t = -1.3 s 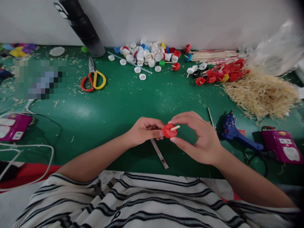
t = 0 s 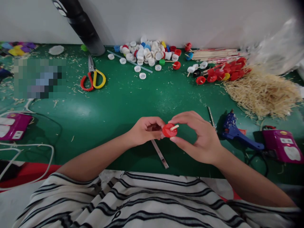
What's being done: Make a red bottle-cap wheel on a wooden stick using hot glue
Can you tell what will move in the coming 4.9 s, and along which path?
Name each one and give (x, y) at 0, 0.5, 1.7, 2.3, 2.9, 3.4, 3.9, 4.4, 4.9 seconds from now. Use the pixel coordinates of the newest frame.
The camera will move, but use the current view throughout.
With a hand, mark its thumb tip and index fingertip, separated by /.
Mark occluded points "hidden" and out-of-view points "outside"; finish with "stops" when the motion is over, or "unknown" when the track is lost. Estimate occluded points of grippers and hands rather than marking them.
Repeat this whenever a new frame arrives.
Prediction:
red bottle-cap wheel on a short stick: (170, 130) (170, 130) (169, 129) (170, 129) (170, 129) (175, 119) (201, 79) (205, 85) (205, 86)
left hand: (168, 137)/(164, 132) (167, 132)/(166, 134) (169, 136)/(165, 132) (168, 135)/(168, 137) (168, 130)/(166, 137) (163, 119)/(165, 128) (162, 118)/(163, 125) (162, 120)/(164, 126) (161, 120)/(164, 127)
right hand: (171, 136)/(171, 126) (171, 137)/(172, 126) (170, 136)/(171, 126) (171, 136)/(171, 125) (171, 136)/(171, 126) (175, 123)/(176, 116) (201, 84)/(206, 78) (205, 88)/(207, 80) (203, 88)/(206, 83)

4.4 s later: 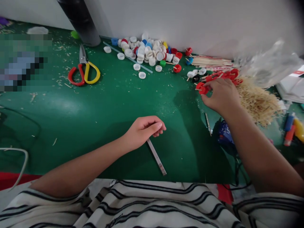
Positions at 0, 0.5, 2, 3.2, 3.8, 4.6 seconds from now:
red bottle-cap wheel on a short stick: (203, 91) (202, 92) (168, 115) (166, 117) (197, 98) (209, 91)
left hand: (163, 124)/(164, 131) (162, 125)/(164, 132) (155, 117)/(155, 114) (157, 119)/(157, 118) (155, 116)/(156, 117) (155, 117)/(157, 119)
right hand: (202, 94)/(204, 86) (200, 94)/(204, 89) (170, 118)/(167, 114) (168, 120)/(165, 116) (195, 102)/(197, 96) (206, 93)/(212, 86)

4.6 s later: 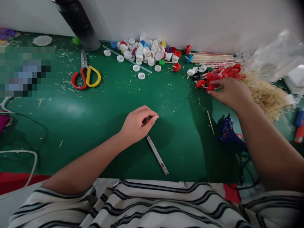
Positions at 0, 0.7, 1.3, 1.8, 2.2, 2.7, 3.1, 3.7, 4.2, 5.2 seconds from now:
slim metal utility knife: (157, 155) (157, 155) (157, 154) (161, 118) (160, 118) (171, 129) (185, 132) (184, 131) (181, 121) (234, 82)
long wooden skewer: hidden hidden hidden hidden hidden hidden hidden hidden (187, 25) (187, 93)
left hand: (155, 117)/(157, 118) (153, 116)/(157, 116) (137, 103)/(141, 100) (148, 77)/(150, 77) (152, 77)/(154, 79) (165, 71)/(167, 72) (205, 59)/(202, 60) (201, 50)/(196, 55) (178, 26)/(173, 27) (176, 95)/(172, 95)
right hand: (207, 90)/(213, 83) (218, 124)/(217, 117) (152, 155)/(145, 141) (158, 120)/(155, 120) (157, 119)/(154, 120) (178, 132)/(172, 121) (186, 136)/(183, 132) (186, 136)/(184, 132) (184, 125)/(181, 125) (219, 83)/(212, 86)

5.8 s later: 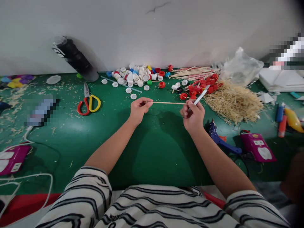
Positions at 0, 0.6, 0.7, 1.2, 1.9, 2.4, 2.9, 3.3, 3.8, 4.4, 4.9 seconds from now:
slim metal utility knife: (199, 98) (195, 98) (195, 97) (188, 100) (188, 107) (184, 104) (182, 102) (171, 113) (171, 116) (174, 116) (171, 115)
long wooden skewer: (166, 103) (164, 101) (164, 102) (160, 107) (160, 105) (159, 103) (159, 105) (156, 109) (156, 109) (156, 107) (156, 106)
left hand: (152, 102)/(151, 101) (145, 95)/(145, 98) (144, 95)/(145, 98) (148, 95)/(148, 100) (147, 95)/(149, 100) (145, 95)/(147, 99) stops
right hand: (188, 101)/(189, 103) (185, 105)/(187, 104) (185, 105)/(186, 104) (177, 114)/(182, 107) (177, 112)/(183, 111) (176, 111)/(179, 109) (173, 112)/(176, 110) (168, 120)/(172, 120) (167, 122)/(171, 122) (168, 119)/(171, 119) (169, 119)/(173, 115)

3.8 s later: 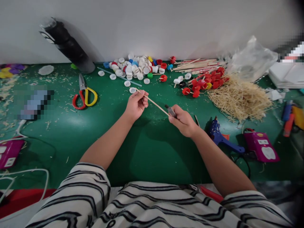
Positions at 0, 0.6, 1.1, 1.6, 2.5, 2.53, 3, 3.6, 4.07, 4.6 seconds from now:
slim metal utility knife: (172, 112) (176, 113) (173, 111) (175, 111) (181, 108) (181, 108) (179, 108) (185, 107) (192, 111) (189, 109)
right hand: (168, 119)/(172, 118) (169, 116)/(173, 115) (170, 116)/(174, 111) (170, 115)/(175, 112) (170, 110)/(177, 108) (170, 110)/(177, 107) (170, 111)/(175, 111) (173, 107)/(179, 110) (175, 109)/(180, 112) (175, 106)/(181, 109)

